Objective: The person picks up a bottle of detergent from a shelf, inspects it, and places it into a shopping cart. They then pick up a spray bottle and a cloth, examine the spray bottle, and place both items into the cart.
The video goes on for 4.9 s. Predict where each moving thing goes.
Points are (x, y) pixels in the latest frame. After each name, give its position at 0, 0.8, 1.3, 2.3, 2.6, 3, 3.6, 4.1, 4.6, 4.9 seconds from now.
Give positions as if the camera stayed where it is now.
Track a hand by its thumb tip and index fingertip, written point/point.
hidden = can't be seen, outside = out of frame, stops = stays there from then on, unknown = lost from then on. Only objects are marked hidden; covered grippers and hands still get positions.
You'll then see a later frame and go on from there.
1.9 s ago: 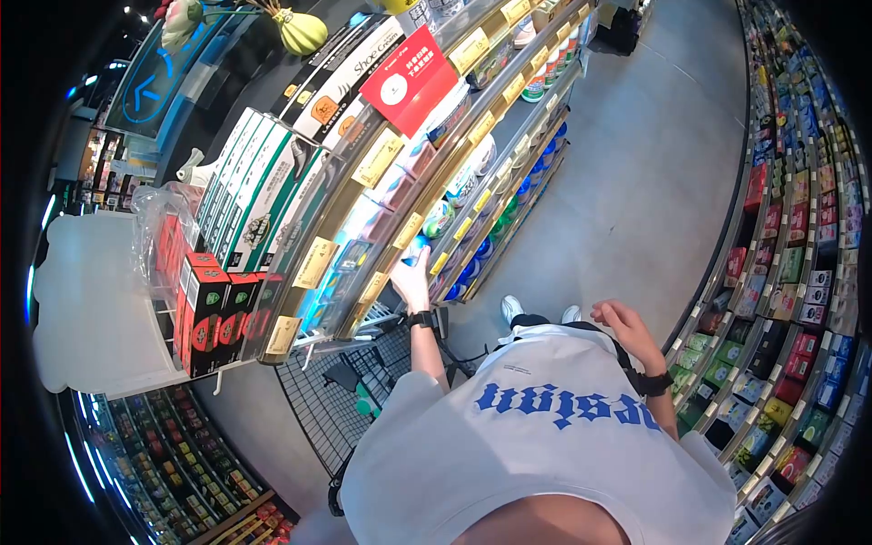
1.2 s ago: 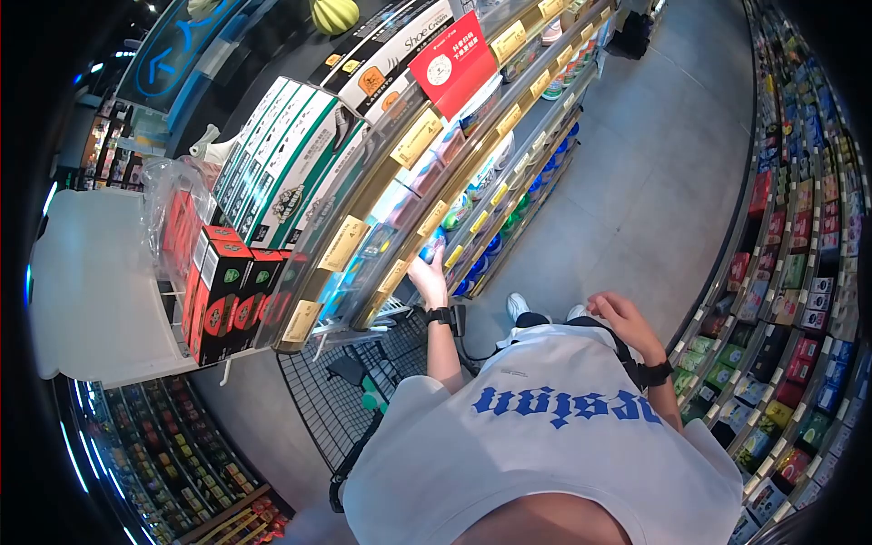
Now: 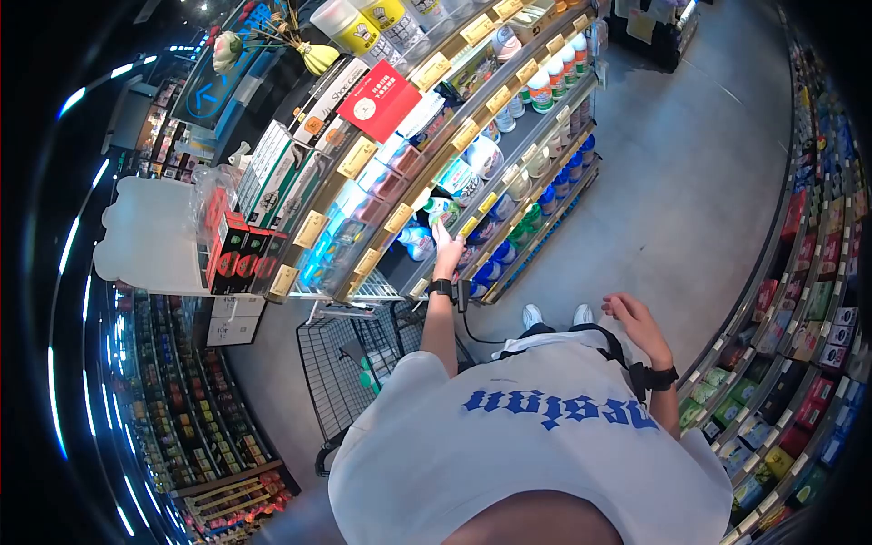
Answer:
white bottle with green cap: hidden (376, 358) (376, 358) (376, 361) (378, 360) (372, 362) (338, 405) (378, 411) (449, 349) (470, 315)
left hand: (458, 236)/(436, 216) (377, 429)/(373, 426) (371, 484)/(365, 481) outside outside outside outside outside (378, 453)/(349, 423) (466, 350)/(446, 303)
right hand: (615, 300)/(605, 302) (490, 347)/(494, 344) (385, 420)/(387, 414) (376, 367)/(370, 353) (382, 365)/(370, 354) (375, 369)/(365, 357) (330, 412)/(340, 399) (375, 423)/(383, 407) (454, 362)/(455, 331) (479, 318)/(481, 287)

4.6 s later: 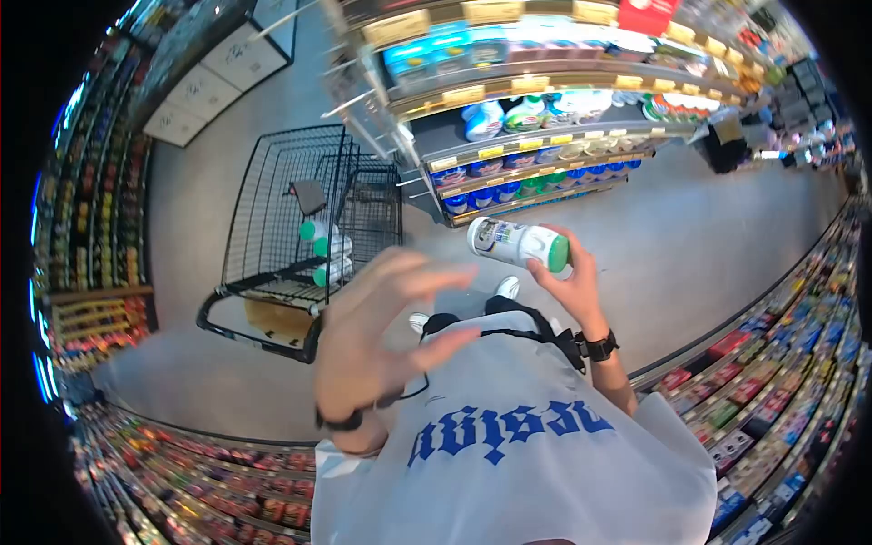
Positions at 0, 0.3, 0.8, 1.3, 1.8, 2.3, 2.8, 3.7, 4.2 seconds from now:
white bottle with green cap: (518, 244) (570, 223) (572, 183) (531, 180) (455, 150) (440, 135) (442, 131) (439, 119) hidden
left hand: (472, 346)/(466, 272) (558, 255)/(557, 195) (570, 212)/(567, 172) (512, 203)/(532, 167) (470, 170)/(462, 144) (459, 144)/(434, 123) (463, 133)/(438, 116) (435, 104)/(424, 103) (446, 131)/(431, 121)
right hand: (530, 261)/(544, 228) (592, 233)/(601, 206) (585, 180)/(599, 152) (551, 191)/(561, 170) (594, 232)/(586, 222) (611, 253)/(603, 241) (617, 258)/(608, 250) (609, 264)/(601, 257) (596, 256)/(588, 250)

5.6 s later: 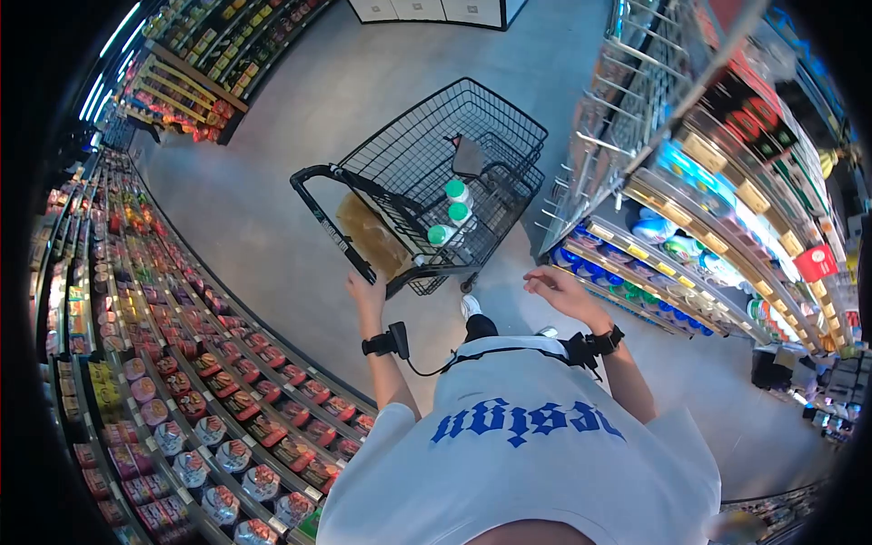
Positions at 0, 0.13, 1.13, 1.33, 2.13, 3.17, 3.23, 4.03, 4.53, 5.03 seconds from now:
white bottle with green cap: (458, 192) (458, 192) (448, 192) (443, 183) (479, 250) (698, 383) (701, 383) (695, 322) (649, 242) (636, 220)
left hand: (378, 271)/(352, 265) (375, 269)/(344, 259) (371, 264)/(353, 254) (369, 263)/(338, 242) (462, 277)/(465, 226) (684, 407)/(700, 370) (687, 405)/(704, 374) (679, 335)/(700, 314) (649, 259)/(657, 233) (642, 221)/(637, 201)
right hand: (533, 285)/(527, 280) (500, 256)/(496, 254) (449, 198)/(448, 181) (442, 185)/(448, 170) (476, 243)/(495, 213) (710, 389)/(720, 379) (714, 391)/(724, 379) (706, 348)/(711, 329) (694, 360)/(688, 351) (686, 371)/(682, 362)

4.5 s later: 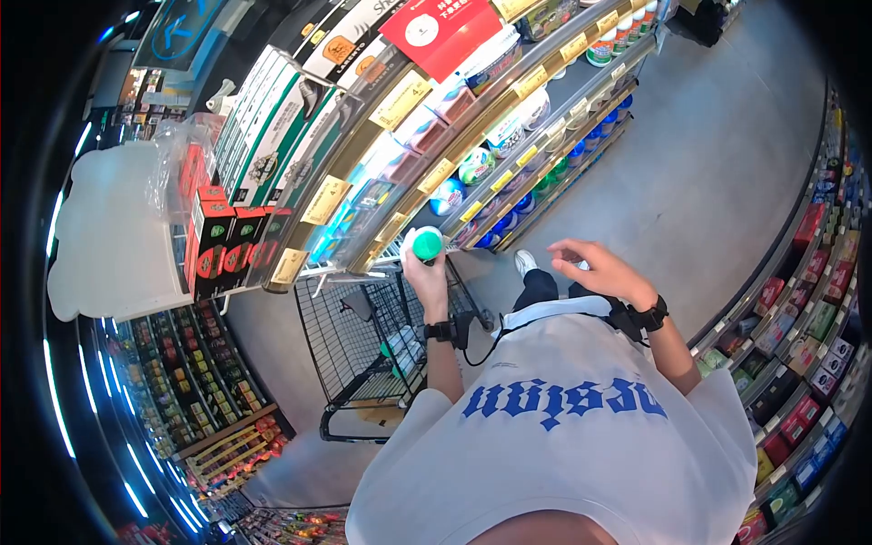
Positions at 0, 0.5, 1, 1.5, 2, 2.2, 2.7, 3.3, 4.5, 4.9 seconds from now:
white bottle with green cap: (426, 245) (418, 227) (416, 222) (414, 215) hidden hidden hidden hidden hidden hidden
white bottle with green cap: (392, 345) (392, 345) (392, 345) (392, 345) (392, 345) (392, 345) (392, 345) (392, 345) (355, 344) (395, 336)
left hand: (446, 248)/(419, 233) (420, 223)/(400, 220) (418, 223)/(402, 225) (415, 215)/(396, 209) (410, 208)/(397, 202) (423, 219)/(404, 211) (440, 278)/(438, 275) (344, 360)/(347, 358) (359, 350)/(346, 348) (388, 355)/(374, 337)
right hand: (557, 266)/(554, 255) (573, 273)/(569, 261) (576, 272)/(574, 261) (576, 273)/(573, 261) (575, 271)/(572, 262) (579, 272)/(576, 261) (582, 290)/(575, 277) (477, 332)/(478, 321) (444, 350)/(448, 338) (507, 326)/(505, 310)

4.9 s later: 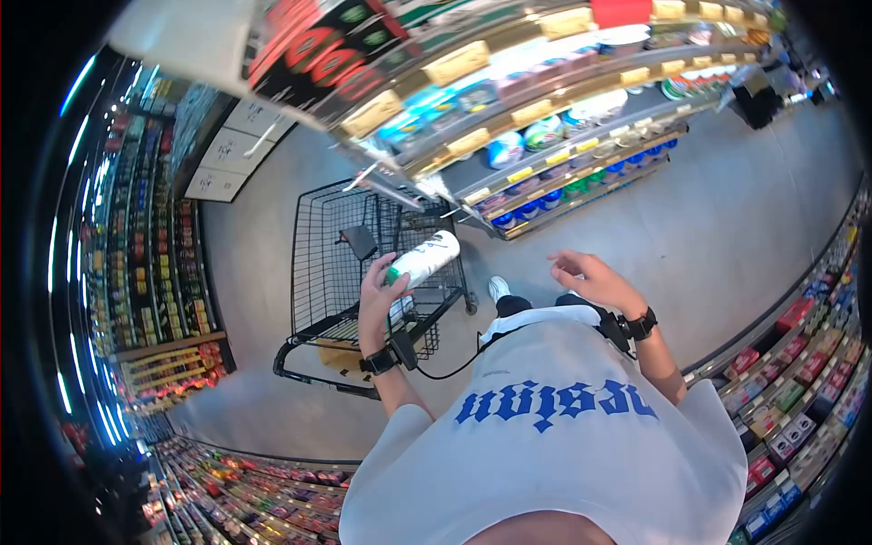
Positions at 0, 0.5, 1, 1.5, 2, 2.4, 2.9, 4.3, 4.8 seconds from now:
white bottle with green cap: (422, 260) (597, 247) (575, 206) (489, 176) (470, 165) (470, 167) (474, 162) hidden (466, 155)
left hand: (409, 277)/(396, 256) (575, 264)/(581, 214) (572, 210)/(549, 172) (500, 190)/(482, 158) (479, 170)/(458, 159) (477, 166)/(454, 152) (482, 155)/(458, 143) (477, 153)/(460, 146) (498, 213)/(491, 206)
right hand: (556, 276)/(551, 262) (618, 245)/(601, 233) (596, 227)/(599, 209) (610, 234)/(600, 235) (622, 245)/(612, 245) (627, 249)/(617, 250) (628, 251)/(618, 251) (640, 258)/(628, 257) (641, 270)/(631, 272)

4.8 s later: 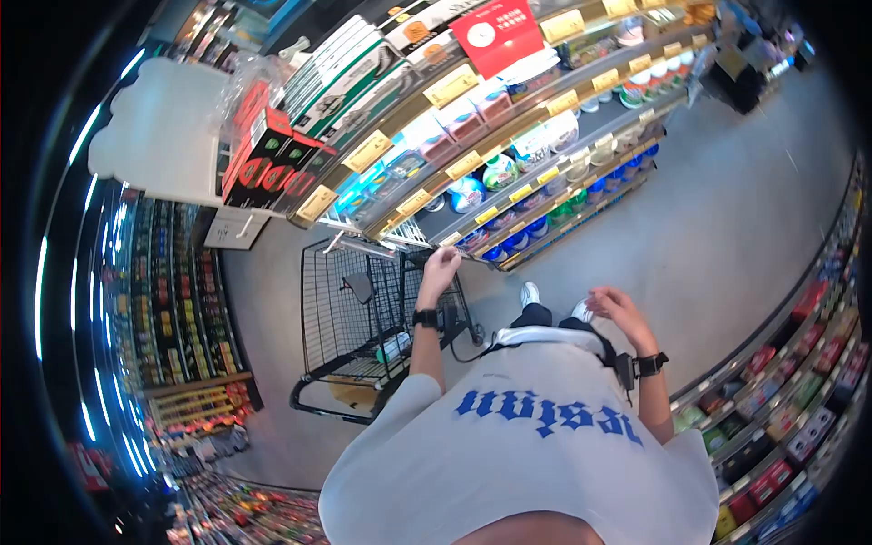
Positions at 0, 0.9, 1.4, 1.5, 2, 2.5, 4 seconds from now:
white bottle with green cap: (392, 349) (392, 349) (394, 343) (394, 344) (352, 322) (392, 306) (425, 233)
left hand: (460, 256)/(456, 250) (379, 339)/(379, 340) (398, 343)/(398, 342) (394, 342)/(395, 340) (355, 328)/(349, 320) (375, 312)/(376, 304) (442, 239)/(423, 220)
right hand: (598, 294)/(591, 297) (444, 321)/(450, 323) (427, 327)/(434, 326) (427, 326)/(435, 325) (447, 330)/(450, 329) (542, 315)/(536, 314) (568, 281)/(564, 281)

